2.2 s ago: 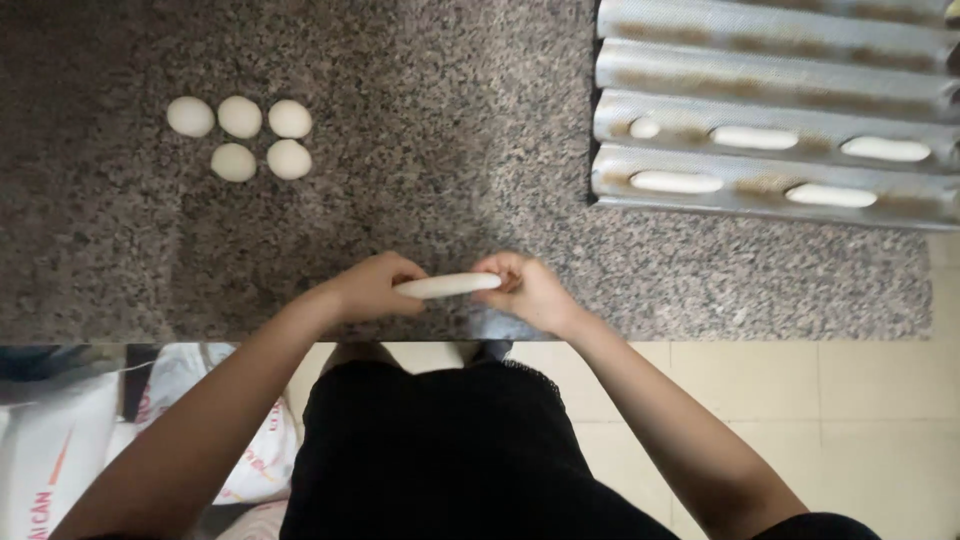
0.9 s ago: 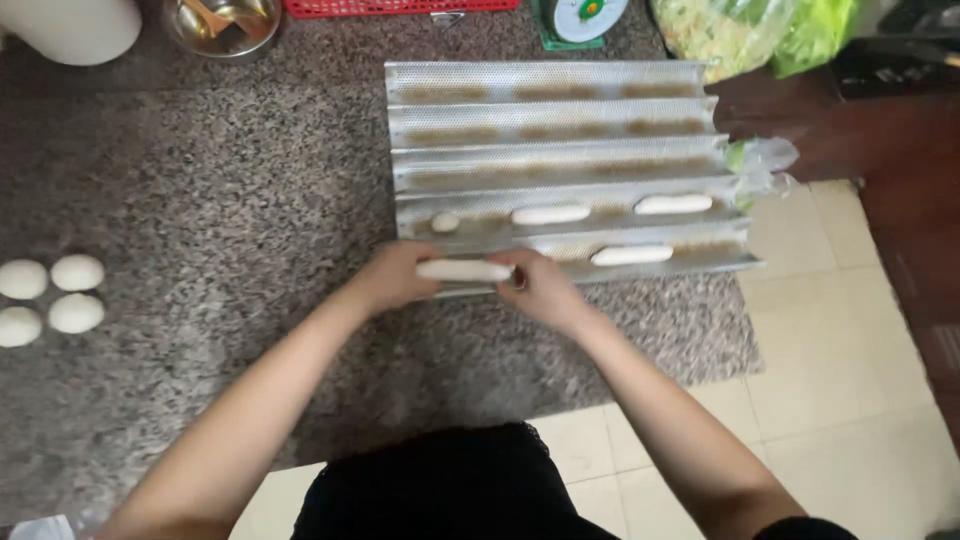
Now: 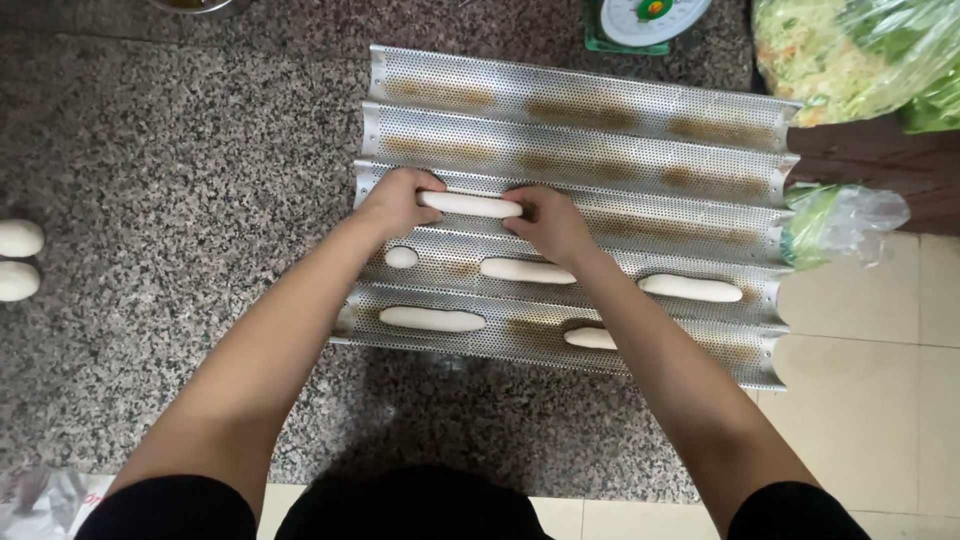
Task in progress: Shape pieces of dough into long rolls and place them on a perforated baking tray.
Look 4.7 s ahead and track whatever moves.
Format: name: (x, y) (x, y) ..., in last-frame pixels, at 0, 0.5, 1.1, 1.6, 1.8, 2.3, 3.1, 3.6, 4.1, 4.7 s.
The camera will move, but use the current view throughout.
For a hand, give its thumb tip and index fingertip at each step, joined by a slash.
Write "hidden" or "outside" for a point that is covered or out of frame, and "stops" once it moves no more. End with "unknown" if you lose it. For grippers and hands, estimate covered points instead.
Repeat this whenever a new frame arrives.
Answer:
white dough piece: (15, 280) (15, 280) (15, 280) (15, 280) (10, 292) (106, 340) (14, 344) (85, 389) (79, 390) outside
left hand: (437, 218)/(443, 193) (393, 212)/(399, 192) (101, 285)/(109, 266) outside outside (25, 372)/(46, 343) outside outside outside/(33, 361) (45, 383)/(114, 378)
right hand: (506, 225)/(505, 200) (519, 239)/(512, 223) (269, 353)/(247, 346) (53, 387)/(27, 381) (46, 392)/(31, 383) (8, 397)/(56, 382) outside (44, 350)/(53, 381) (22, 372)/outside outside

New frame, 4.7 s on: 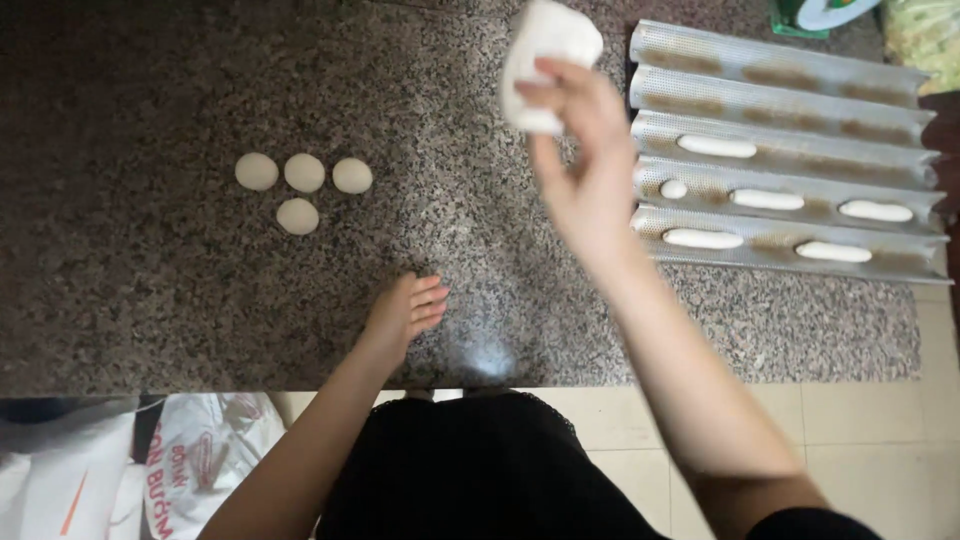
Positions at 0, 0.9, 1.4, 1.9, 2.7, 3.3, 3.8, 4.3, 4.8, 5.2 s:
white dough piece: (546, 63) (494, 219) (495, 238) (488, 227) (488, 245) (488, 251) (492, 252) (487, 260) (486, 245) (478, 268)
left hand: (411, 275)/(438, 281) (493, 238)/(497, 215) (484, 240)/(489, 206) (477, 260)/(485, 234) (471, 269)/(482, 229) (470, 279)/(483, 242) (475, 290)/(490, 257) (473, 299)/(488, 269) (488, 229)/(488, 201) (493, 267)/(478, 208)
right hand: (526, 133)/(514, 103) (506, 251)/(502, 219) (512, 234)/(505, 205) (503, 260)/(499, 236) (506, 260)/(501, 232) (506, 275)/(497, 250) (501, 294)/(496, 263) (491, 308)/(492, 271) (495, 226)/(499, 208) (480, 251)/(492, 209)

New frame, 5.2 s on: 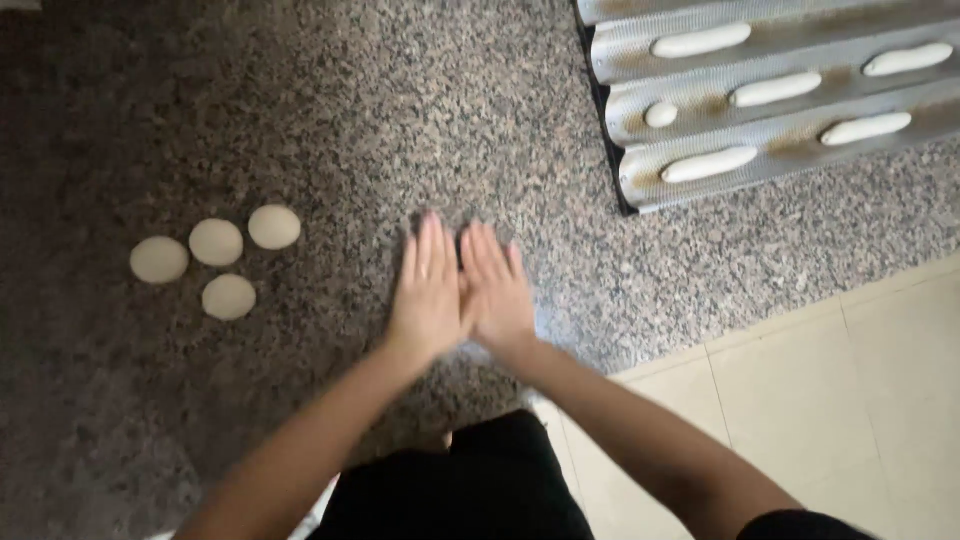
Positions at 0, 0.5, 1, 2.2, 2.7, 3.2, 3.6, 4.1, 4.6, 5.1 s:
white dough piece: (462, 293) (466, 297) (465, 299) (477, 342) (486, 330) (631, 288) (830, 179) (824, 70) (810, 70) (799, 51)
left hand: (478, 291)/(444, 230) (487, 330)/(456, 257) (494, 343)/(460, 271) (452, 392)/(455, 338) (454, 358)/(463, 330) (630, 324)/(612, 297) (840, 196)/(824, 175) (827, 80)/(828, 65) (809, 78)/(809, 62) (788, 71)/(800, 51)
right hand: (459, 280)/(461, 229) (451, 326)/(459, 260) (456, 314)/(457, 268) (497, 378)/(500, 325) (514, 355)/(514, 331) (687, 305)/(673, 274) (892, 188)/(872, 158) (884, 78)/(873, 54) (874, 75)/(861, 55) (944, 65)/(945, 52)

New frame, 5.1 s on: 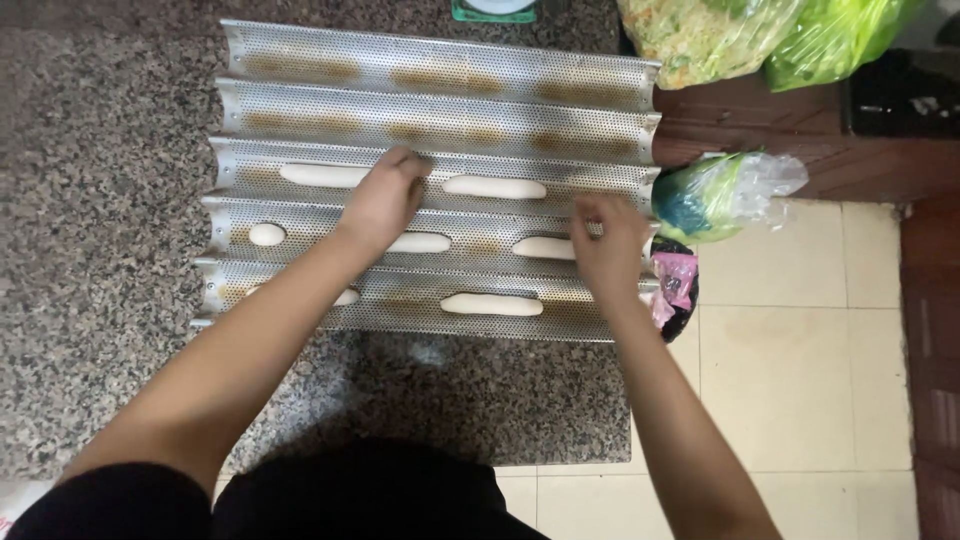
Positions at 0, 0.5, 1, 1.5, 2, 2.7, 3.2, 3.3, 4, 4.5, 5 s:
left hand: (411, 192)/(428, 174) (233, 283)/(246, 268) outside outside outside outside outside outside outside outside outside
right hand: (574, 218)/(572, 204) (353, 329)/(335, 327) (109, 413)/(92, 413) outside outside outside outside outside outside outside outside

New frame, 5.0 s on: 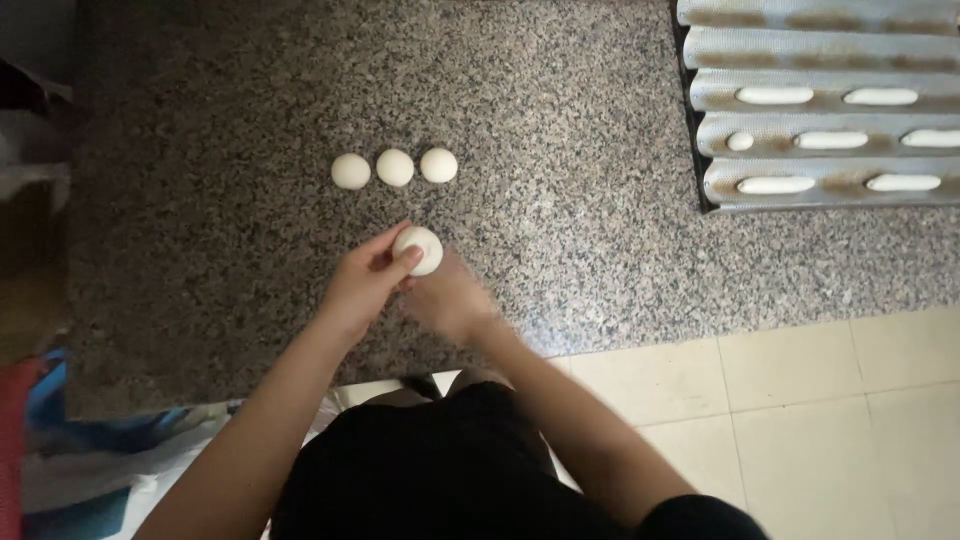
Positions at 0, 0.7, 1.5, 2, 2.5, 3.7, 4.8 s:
white dough piece: (418, 251) (472, 267) (629, 238) (650, 238) (607, 260) (560, 239) (560, 234)
left hand: (420, 255)/(401, 224) (480, 274)/(463, 252) (630, 250)/(603, 257) (674, 202)/(656, 222) (590, 202)/(611, 225) (552, 217)/(551, 208) (546, 273)/(553, 241)
right hand: (424, 295)/(428, 282) (465, 302)/(464, 302) (619, 216)/(614, 253) (692, 195)/(665, 229) (659, 208)/(596, 240) (574, 247)/(570, 198) (580, 269)/(570, 242)

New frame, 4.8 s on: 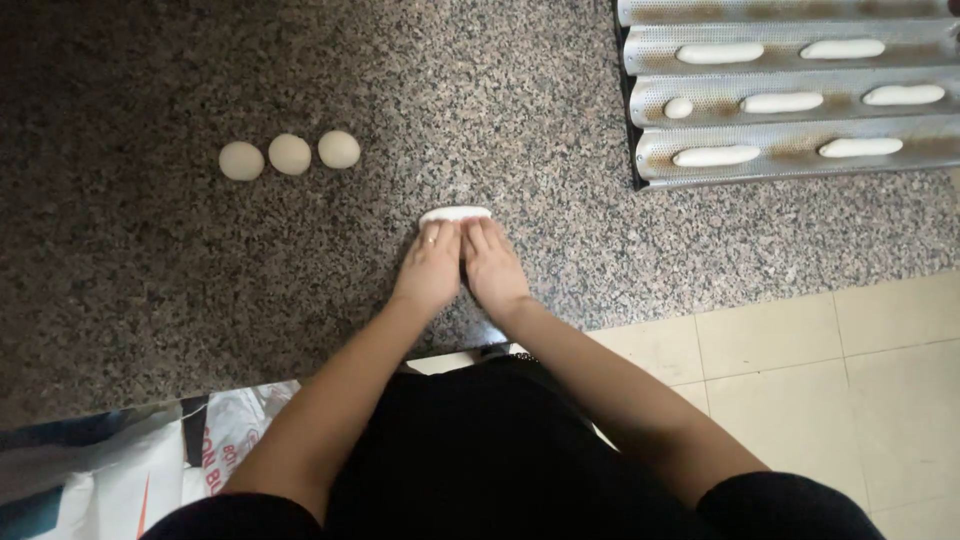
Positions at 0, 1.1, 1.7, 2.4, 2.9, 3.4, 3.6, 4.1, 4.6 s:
white dough piece: (456, 218) (461, 231) (463, 246) (466, 253) (465, 255) (468, 279) (466, 235) (469, 229) (473, 229)
left hand: (447, 260)/(454, 226) (459, 280)/(463, 238) (463, 297)/(467, 253) (462, 300)/(468, 262) (454, 236)/(454, 222) (485, 274)/(450, 228) (475, 201)/(440, 155) (479, 198)/(443, 148) (482, 207)/(449, 148)
right hand: (474, 255)/(463, 226) (475, 273)/(466, 238) (477, 292)/(468, 256) (478, 300)/(467, 264) (471, 230)/(460, 219) (464, 267)/(462, 223) (453, 191)/(460, 146) (457, 183)/(469, 139) (458, 183)/(474, 136)

